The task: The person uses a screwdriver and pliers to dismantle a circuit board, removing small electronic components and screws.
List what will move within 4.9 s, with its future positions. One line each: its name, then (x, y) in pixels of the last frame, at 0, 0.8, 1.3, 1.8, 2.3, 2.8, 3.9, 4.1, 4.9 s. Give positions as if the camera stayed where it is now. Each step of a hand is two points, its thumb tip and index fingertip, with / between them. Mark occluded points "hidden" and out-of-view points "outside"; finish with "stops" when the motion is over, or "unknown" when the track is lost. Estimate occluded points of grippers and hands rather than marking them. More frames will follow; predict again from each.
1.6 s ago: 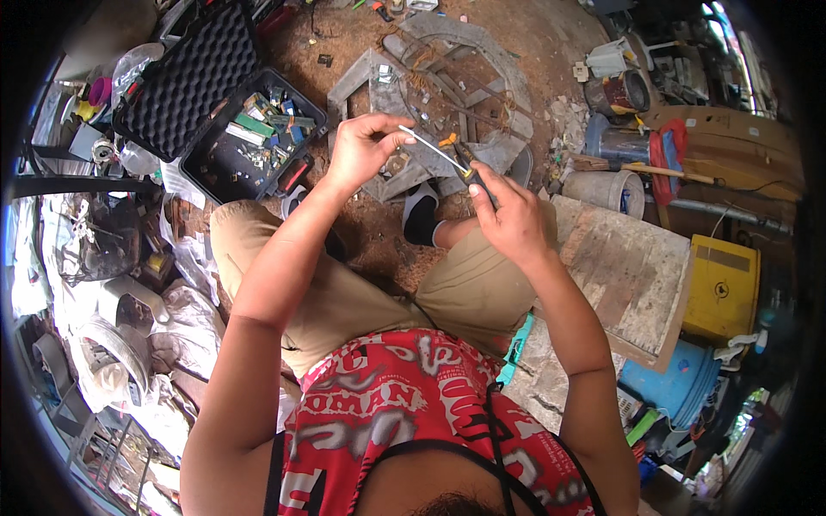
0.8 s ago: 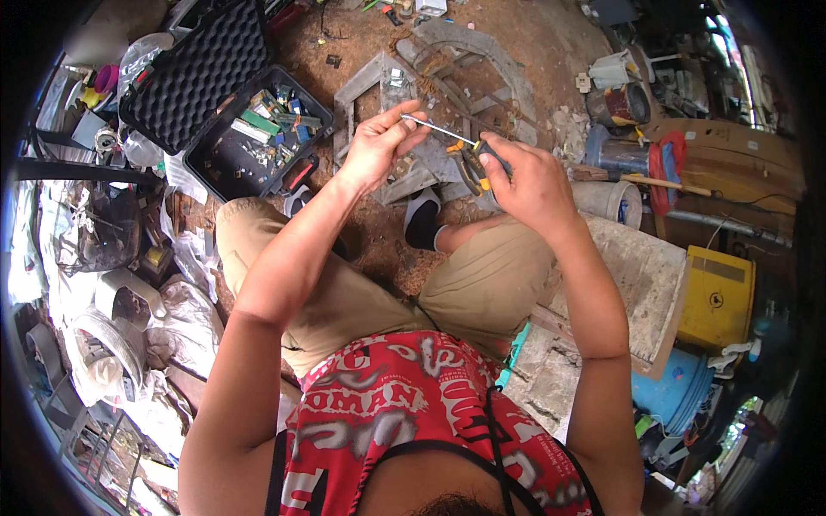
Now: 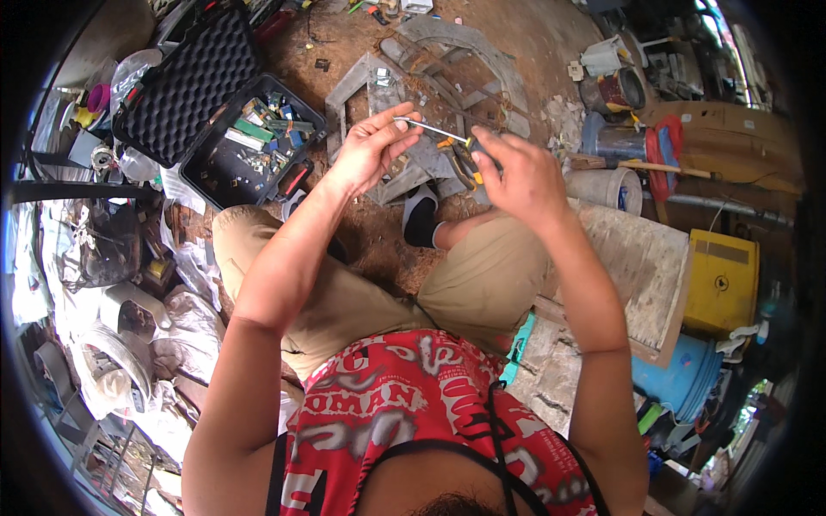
yellow and black screwdriver: (467, 142) (430, 128) (460, 107) (445, 141) (576, 151) (577, 191) (571, 187) (542, 169) (448, 104)
small metal-shielded circuit board: (399, 121) (414, 138) (408, 137) (424, 152) (554, 143) hidden hidden hidden hidden
small metal-shielded circuit board: hidden hidden hidden hidden hidden hidden (387, 93) (394, 112) (422, 132)
left hand: (398, 123)/(408, 106) (415, 148)/(416, 124) (406, 140)/(410, 124) (416, 147)/(418, 139) (403, 131)/(405, 127) (365, 96)/(362, 104) (381, 91)/(377, 84) (393, 112)/(393, 101) (422, 137)/(420, 125)
right hand: (479, 155)/(478, 131) (421, 141)/(429, 126) (448, 118)/(445, 119) (435, 153)/(437, 151) (560, 155)/(560, 156) (563, 189)/(563, 184) (556, 187)/(559, 180) (529, 181)/(531, 172) (437, 122)/(444, 103)

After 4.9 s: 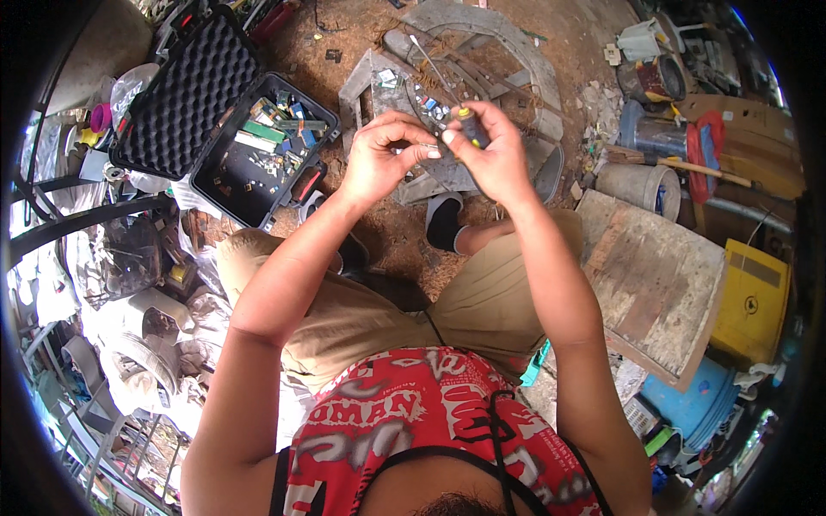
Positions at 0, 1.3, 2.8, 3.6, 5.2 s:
yellow and black screwdriver: (462, 111) (458, 115) (442, 102) (449, 102) (488, 170)
orange and black pliers: (476, 167) (476, 167) (476, 167) (514, 111) (454, 173)
small metal-shielded circuit board: (432, 146) (406, 145) (407, 139) hidden (402, 119)
left hand: (432, 152)/(429, 138) (414, 146)/(406, 136) (419, 141)/(406, 138) (422, 141)/(407, 138) (412, 132)/(409, 113)
right hand: (450, 134)/(458, 110) (462, 126)/(457, 85) (467, 162)/(495, 125) (521, 127)/(544, 75) (517, 206)/(515, 168)

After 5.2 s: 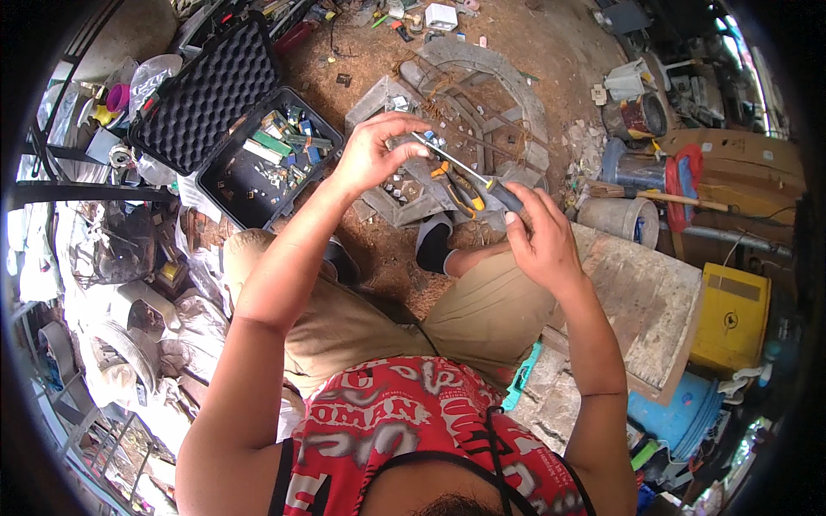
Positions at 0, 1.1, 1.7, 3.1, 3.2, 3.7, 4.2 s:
yellow and black screwdriver: (488, 184) (497, 199) (486, 194) (468, 176) (473, 171) (471, 160) (474, 154)
small metal-shielded circuit board: (416, 138) (424, 157) (422, 139) (411, 128) (411, 130) (411, 129) (421, 145)
left hand: (424, 150)/(422, 134) (423, 158)/(426, 149) (423, 144)/(432, 126) (414, 130)/(415, 113) (415, 131)/(415, 113) (409, 130)/(414, 116) (419, 147)/(420, 123)
right hand: (511, 216)/(511, 184) (503, 216)/(506, 184) (492, 213)/(497, 182) (477, 196)/(480, 168) (482, 188)/(484, 161) (482, 179)/(481, 152) (488, 169)/(482, 143)

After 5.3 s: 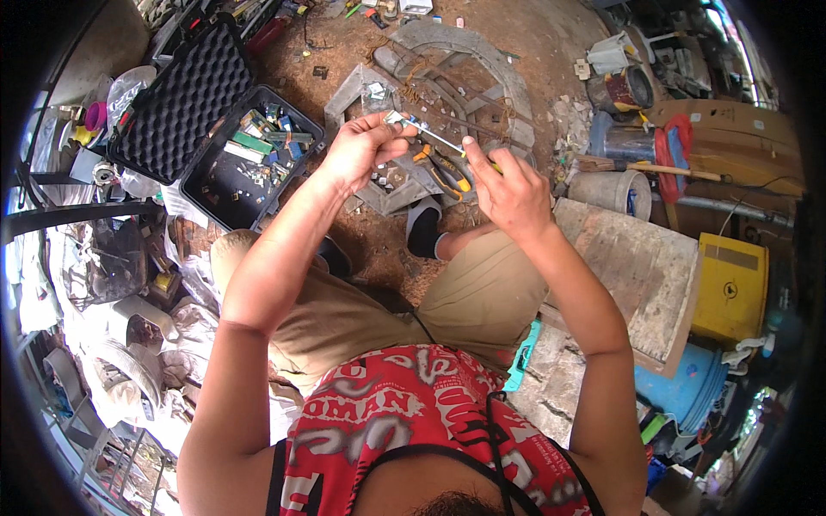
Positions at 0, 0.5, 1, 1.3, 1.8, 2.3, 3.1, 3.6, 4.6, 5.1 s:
yellow and black screwdriver: (463, 152) (459, 143) (469, 152) (454, 157) (445, 156) (441, 149) (462, 138) (435, 146) (442, 132) (449, 138)
small metal-shielded circuit board: (394, 119) (393, 114) (395, 121) (426, 159) (427, 159) (422, 149) (423, 138) (416, 138) stops
left hand: (394, 128)/(402, 118) (388, 119)/(394, 116) (396, 135)/(403, 132) (422, 164)/(431, 160) (428, 161)/(432, 164) (416, 159)/(419, 158) (418, 144)/(414, 154) (412, 140)/(404, 142) (399, 147)/(399, 146) (404, 143)/(400, 142)
right hand: (478, 173)/(466, 141) (474, 160)/(463, 130) (486, 170)/(478, 141) (443, 174)/(446, 145) (438, 161)/(441, 151) (431, 151)/(429, 132) (434, 137)/(435, 138) (427, 139)/(434, 133) (426, 145)/(428, 139) (424, 141)/(425, 136)

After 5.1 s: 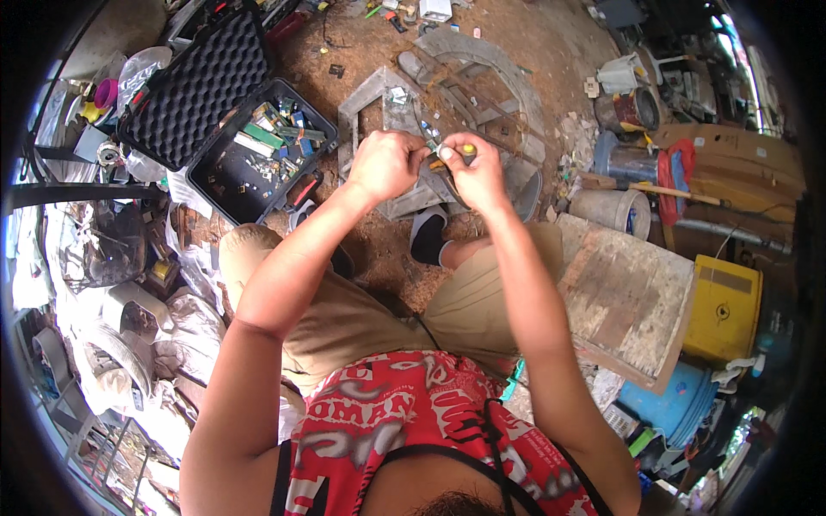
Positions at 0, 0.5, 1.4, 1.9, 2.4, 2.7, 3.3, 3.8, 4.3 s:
yellow and black screwdriver: (467, 150) (467, 150) (461, 134) (456, 145) (510, 170) (527, 138) (527, 180) (590, 239) (599, 233)
small metal-shielded circuit board: (432, 148) (435, 137) (432, 122) (432, 132) (368, 79) (397, 98) (495, 166) hidden hidden
left hand: (424, 151)/(419, 149) (423, 139)/(421, 136) (422, 130)/(421, 121) (419, 129)/(416, 122) (368, 80)/(372, 80) (396, 104)/(397, 105) (449, 165)/(442, 161) (394, 103)/(386, 87) (392, 101)/(384, 84)
right hand: (443, 150)/(444, 145) (438, 137)/(440, 135) (437, 125)/(436, 127) (440, 130)/(442, 131) (478, 157)/(478, 148) (504, 126)/(506, 122) (500, 171)/(499, 164) (576, 225)/(574, 224) (586, 217)/(584, 212)

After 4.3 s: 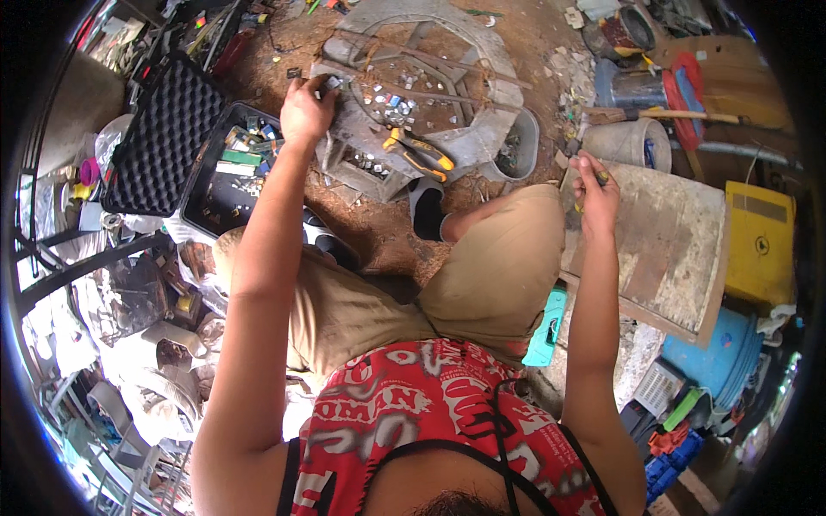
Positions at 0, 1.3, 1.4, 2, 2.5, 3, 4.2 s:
yellow and black screwdriver: (601, 174) (391, 101) (389, 103) (381, 96) (416, 86) (375, 96) (367, 85)
small metal-shielded circuit board: (330, 84) (366, 117) (364, 126) (370, 122) (355, 134) stops
left hand: (334, 91)/(323, 76) (364, 115)/(369, 106) (374, 126)/(376, 116) (369, 130)/(368, 116) (359, 135)/(353, 126) (363, 137)/(354, 129) (368, 130)/(357, 127)
right hand: (582, 158)/(580, 152) (384, 145)/(387, 121) (380, 147)/(382, 123) (387, 127)/(381, 109) (421, 99)/(423, 64) (374, 106)/(376, 65) (357, 98)/(361, 48)

